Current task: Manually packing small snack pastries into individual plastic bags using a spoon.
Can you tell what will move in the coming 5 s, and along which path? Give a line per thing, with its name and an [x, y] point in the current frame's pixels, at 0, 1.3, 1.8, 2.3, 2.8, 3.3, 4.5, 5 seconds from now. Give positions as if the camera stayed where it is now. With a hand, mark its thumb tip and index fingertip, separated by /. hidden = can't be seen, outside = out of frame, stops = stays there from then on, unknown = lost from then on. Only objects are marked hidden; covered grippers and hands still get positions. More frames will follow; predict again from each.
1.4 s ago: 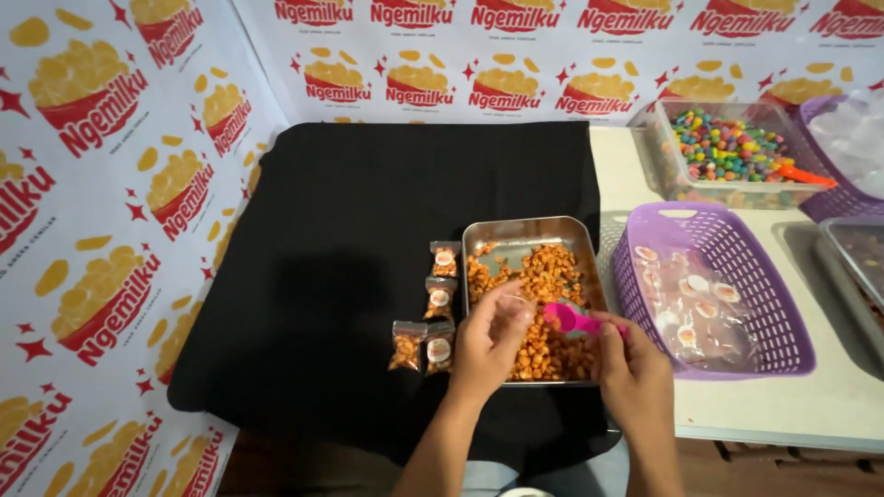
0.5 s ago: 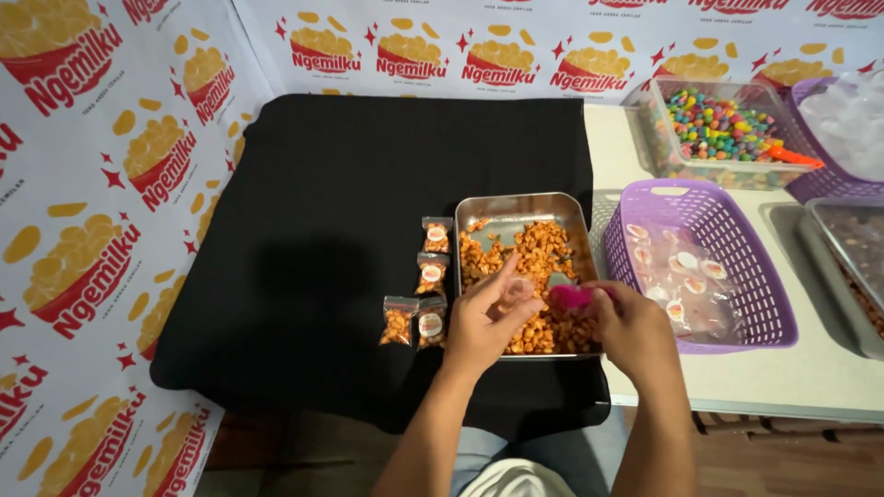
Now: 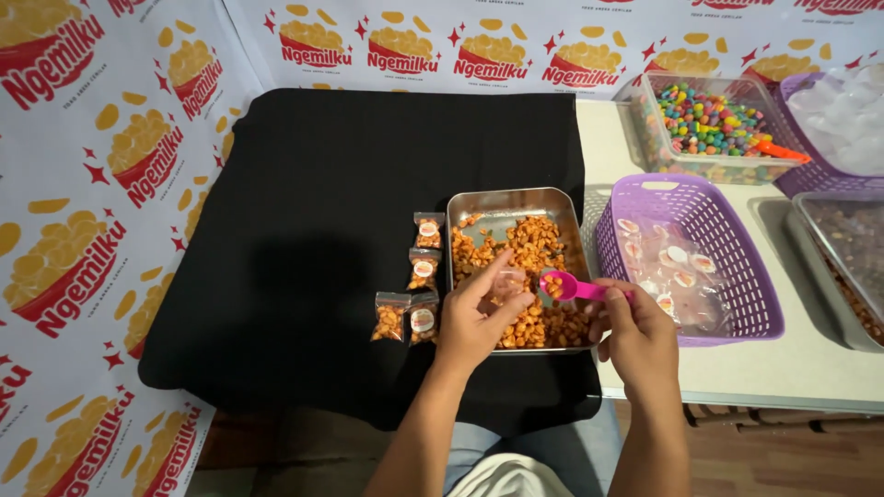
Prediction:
pink plastic measuring spoon: [577, 289] [558, 284] [557, 280] [555, 283] [554, 282] [550, 281] [583, 299] [577, 297]
small clear plastic bag: [507, 287] [513, 295] [511, 295] [512, 294] [512, 293] [512, 292] [490, 289] [482, 292]
left hand: [527, 295]/[507, 252] [533, 307]/[521, 272] [534, 308]/[522, 274] [531, 308]/[522, 276] [529, 307]/[520, 279] [526, 305]/[526, 284] [505, 285]/[498, 244] [497, 276]/[503, 267]
right hand: [613, 293]/[593, 285] [595, 296]/[575, 281] [591, 298]/[574, 278] [587, 304]/[570, 284] [588, 307]/[570, 286] [581, 310]/[561, 290] [605, 302]/[593, 293] [601, 300]/[590, 290]

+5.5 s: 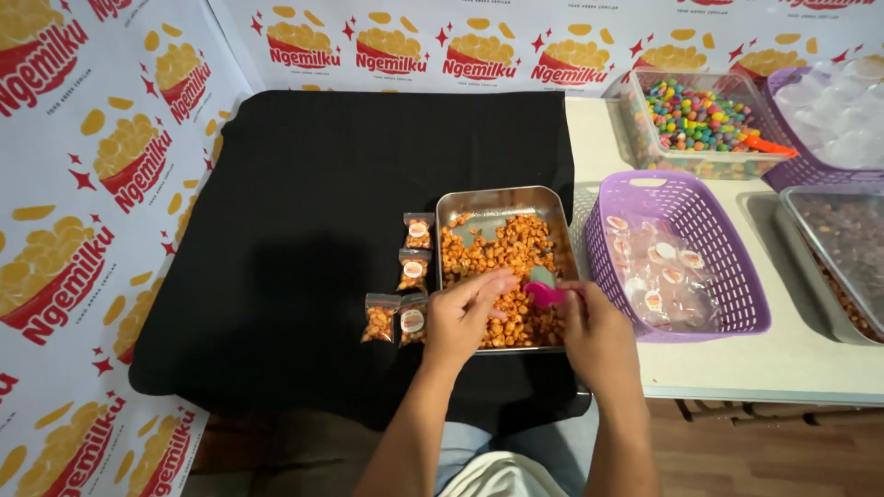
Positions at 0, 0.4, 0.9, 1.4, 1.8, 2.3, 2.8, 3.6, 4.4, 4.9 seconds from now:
pink plastic measuring spoon: [552, 295] [560, 280] [551, 286] [539, 260] [558, 279] [572, 272] [557, 285] [557, 285] [555, 286] [542, 287]
small clear plastic bag: [486, 294] [481, 283] [482, 276] [484, 276] [483, 281] [489, 285] [498, 293] stops
left hand: [502, 285]/[507, 269] [497, 281]/[489, 248] [500, 279]/[490, 247] [511, 285]/[486, 246] [510, 287]/[480, 242] [523, 293]/[501, 256] [523, 299]/[509, 256] [522, 306]/[519, 265] [528, 302]/[517, 269] [525, 300]/[515, 281]
right hand: [568, 295]/[558, 288] [576, 282]/[567, 276] [567, 286]/[548, 278] [551, 263]/[542, 256] [577, 281]/[561, 272] [612, 278]/[596, 257] [595, 285]/[574, 276] [570, 286]/[553, 276] [566, 293]/[554, 277] [550, 306]/[534, 284]

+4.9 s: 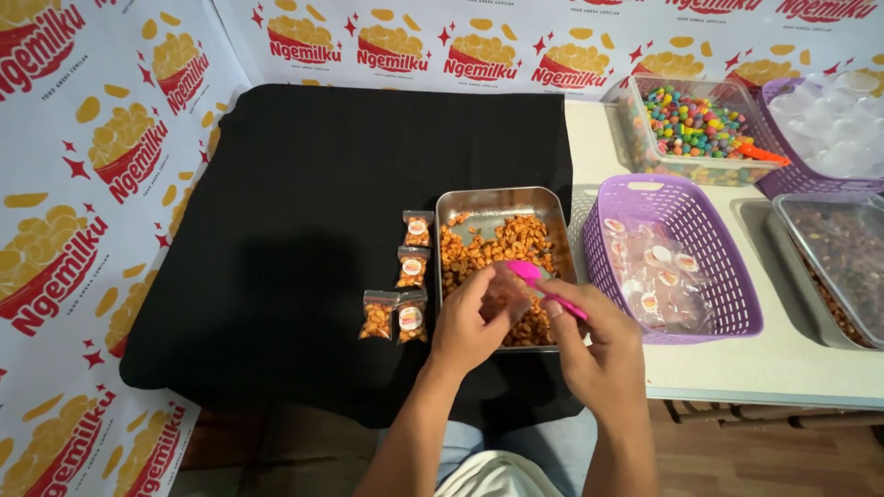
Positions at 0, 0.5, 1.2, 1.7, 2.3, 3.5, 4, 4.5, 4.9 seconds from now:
pink plastic measuring spoon: [544, 287] [529, 285] [552, 277] [549, 277] [550, 284] [542, 265] [549, 264] [580, 253] [552, 266]
small clear plastic bag: [504, 294] [498, 294] [500, 286] [501, 286] [503, 294] [483, 276] [487, 279] [499, 287] [503, 290]
left hand: [526, 300]/[515, 281] [528, 302]/[512, 281] [510, 294]/[509, 264] [515, 298]/[513, 267] [516, 302]/[503, 294] [513, 280]/[497, 258] [520, 287]/[499, 260] [531, 295]/[512, 266] [520, 302]/[516, 266]
right hand: [552, 305]/[536, 284] [548, 309]/[531, 284] [566, 301]/[557, 270] [562, 303]/[546, 276] [570, 307]/[554, 279] [548, 261]/[544, 271] [569, 260]/[552, 261] [606, 247]/[586, 238] [567, 258]/[549, 253]

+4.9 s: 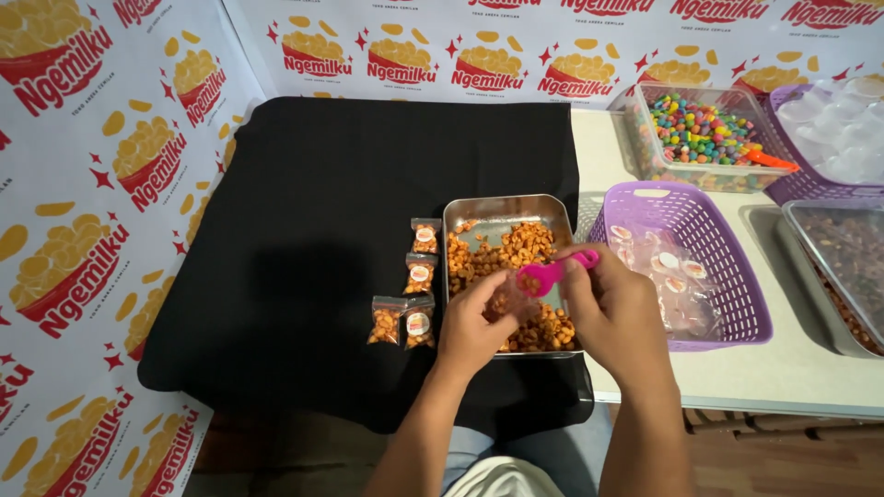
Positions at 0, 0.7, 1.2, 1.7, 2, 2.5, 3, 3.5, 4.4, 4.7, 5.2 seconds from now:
pink plastic measuring spoon: [555, 272] [550, 273] [557, 268] [559, 272] [544, 281] [549, 272] [553, 271] [549, 274] [550, 265] [566, 250] [560, 256]
left hand: [525, 309]/[521, 272] [527, 309]/[521, 273] [535, 306]/[520, 276] [531, 297]/[511, 270] [529, 294]/[511, 267] stops
right hand: [570, 265]/[553, 260] [561, 274]/[545, 267] [569, 267]/[552, 258] [567, 267]/[563, 263] [546, 281]/[544, 275] [558, 269]/[559, 269] [567, 268]/[561, 265] [559, 275]/[555, 270] [572, 258]/[557, 263] [592, 241]/[576, 247] [587, 244]/[569, 251]

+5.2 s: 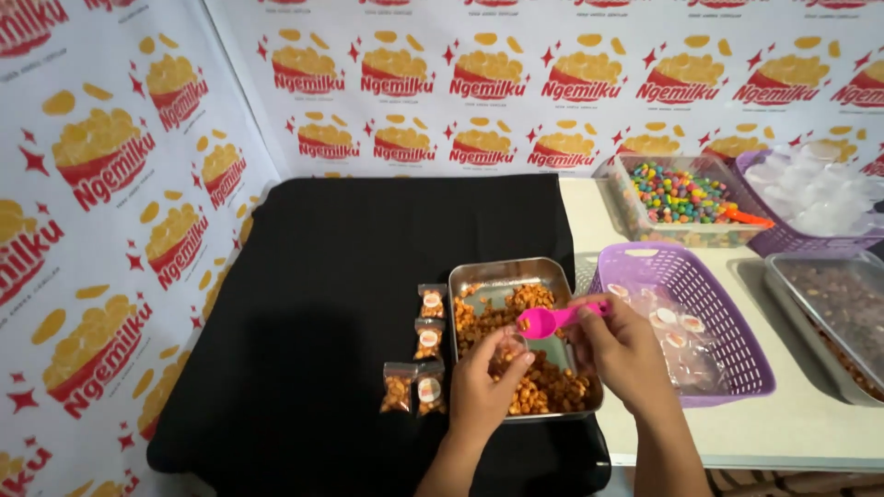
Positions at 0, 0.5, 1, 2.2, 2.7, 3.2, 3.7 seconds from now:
pink plastic measuring spoon: [558, 319] [544, 329] [575, 319] [535, 325] [542, 324] [545, 317] [559, 287]
small clear plastic bag: [506, 353] [508, 354] [505, 349] [508, 347] [500, 344] [484, 323] [494, 325]
left hand: [527, 355]/[516, 330] [521, 355]/[510, 328] [524, 351]/[514, 328] [523, 349]/[514, 322] [517, 343]/[511, 328] [499, 331]/[492, 306] [513, 330]/[505, 304]
right hand: [582, 307]/[566, 314] [562, 337]/[545, 325] [593, 321]/[582, 315] [543, 316]/[542, 322] [552, 313]/[545, 318] [566, 303]/[553, 313] [583, 273]/[566, 284]

